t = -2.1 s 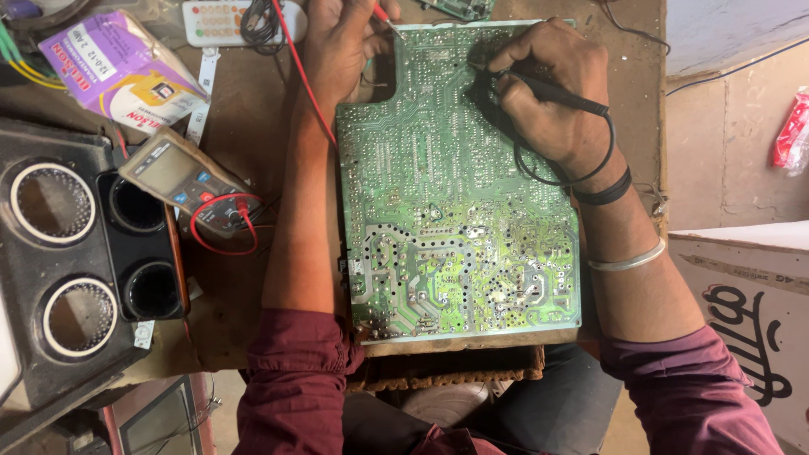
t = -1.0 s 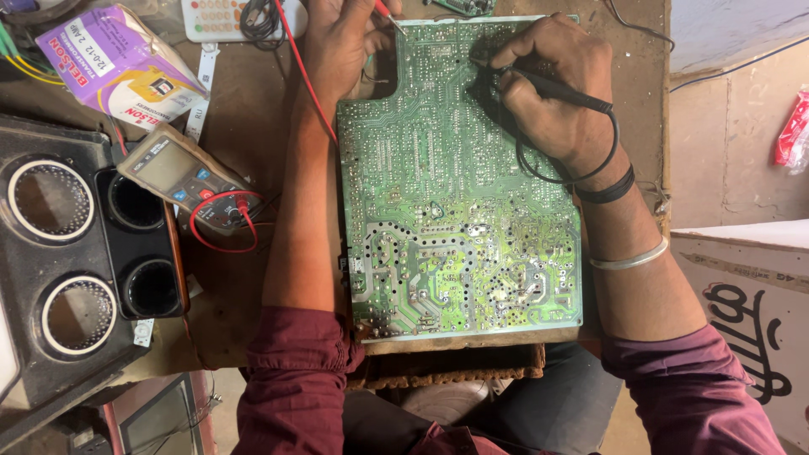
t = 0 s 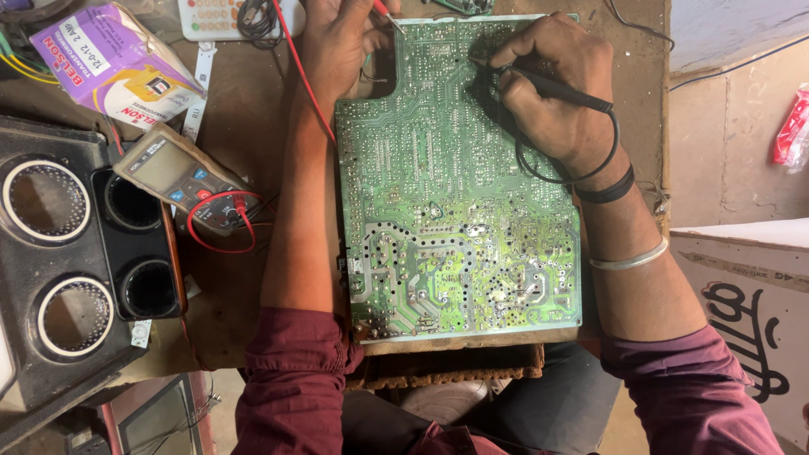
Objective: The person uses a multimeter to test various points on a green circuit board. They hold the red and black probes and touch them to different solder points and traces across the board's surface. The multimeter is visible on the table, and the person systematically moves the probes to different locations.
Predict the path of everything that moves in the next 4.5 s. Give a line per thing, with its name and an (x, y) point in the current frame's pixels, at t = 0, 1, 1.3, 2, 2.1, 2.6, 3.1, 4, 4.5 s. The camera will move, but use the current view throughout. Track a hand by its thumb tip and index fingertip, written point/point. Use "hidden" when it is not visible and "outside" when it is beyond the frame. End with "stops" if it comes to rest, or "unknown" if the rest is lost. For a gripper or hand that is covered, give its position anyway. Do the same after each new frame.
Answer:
red multimeter probe: (378, 5) outside outside outside stops
black multimeter probe: (550, 87) (539, 86) (542, 85) (563, 79) (562, 79) (570, 91) (571, 90) stops
right hand: (518, 83)/(515, 69) (495, 73)/(513, 64) (503, 71)/(516, 52) (526, 61)/(537, 45) (525, 62)/(537, 46) (531, 73)/(544, 67) (534, 73)/(549, 69) (535, 74)/(545, 67) (540, 80)/(552, 70)

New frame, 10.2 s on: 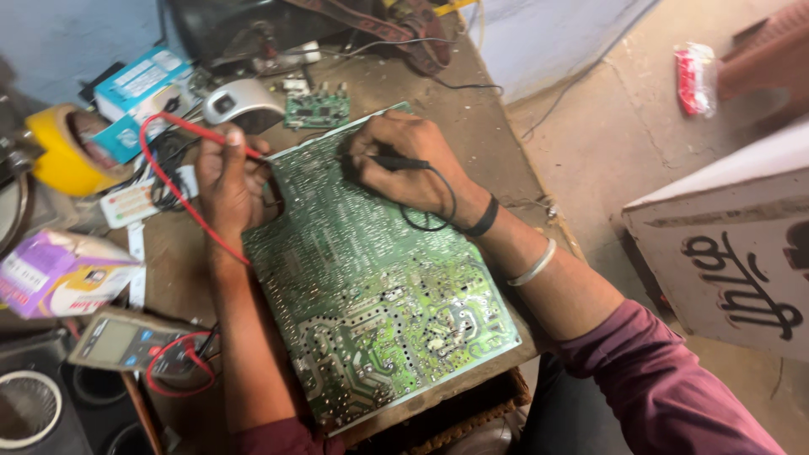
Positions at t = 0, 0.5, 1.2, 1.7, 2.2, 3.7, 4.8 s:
red multimeter probe: (215, 136) (214, 136) (215, 137) (216, 137) (215, 137) (219, 132) (236, 173)
left hand: (232, 136)/(237, 134) (235, 134)/(241, 130) (235, 134)/(246, 131) (235, 135)/(247, 131) (235, 135)/(246, 132) (240, 131)/(249, 126) (274, 137)/(273, 143)
right hand: (362, 165)/(361, 154) (356, 161)/(361, 153) (359, 161)/(362, 155) (359, 161)/(361, 154) (358, 160)/(359, 154) (374, 151)/(370, 138) (371, 181)/(360, 162)

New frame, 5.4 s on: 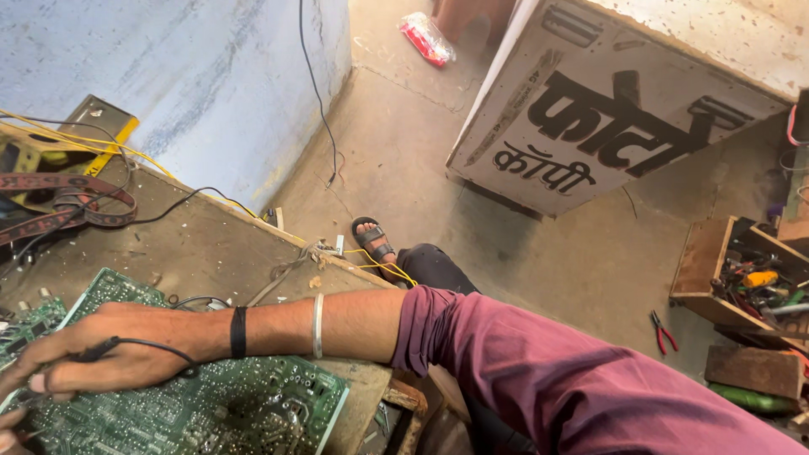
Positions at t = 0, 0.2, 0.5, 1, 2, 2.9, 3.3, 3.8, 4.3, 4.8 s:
black multimeter probe: (94, 351) (88, 371) (99, 379) (99, 388) (114, 391) (112, 398) (107, 405) (71, 395) (72, 392) (70, 401)
right hand: (50, 387)/(13, 390) (39, 404)/(14, 404) (67, 420)/(56, 409) (55, 431)/(38, 420) (62, 446)/(65, 438) (55, 453)/(53, 436) outside/(57, 445) outside/(10, 417) (39, 435)/(30, 429) (42, 447)/(32, 443)

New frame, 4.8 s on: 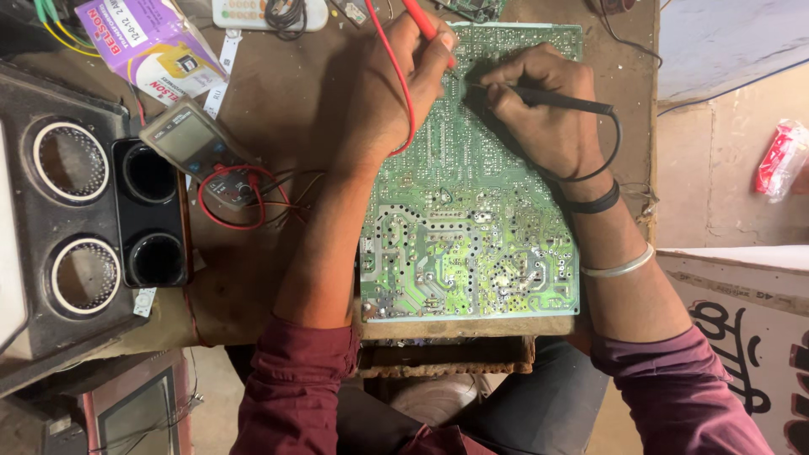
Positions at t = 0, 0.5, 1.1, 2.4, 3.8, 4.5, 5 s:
red multimeter probe: (425, 23) (425, 18) (426, 17) (419, 7) (432, 16) stops
black multimeter probe: (551, 99) (547, 98) (557, 98) (568, 93) (563, 101) stops
left hand: (451, 36)/(445, 40) (451, 38)/(442, 42) (454, 36)/(445, 38) (453, 38)/(444, 40) (463, 45)/(453, 47) stops
right hand: (495, 92)/(492, 79) (493, 87)/(494, 76) (503, 84)/(500, 78) (515, 80)/(504, 79) (513, 98)/(504, 89) stops

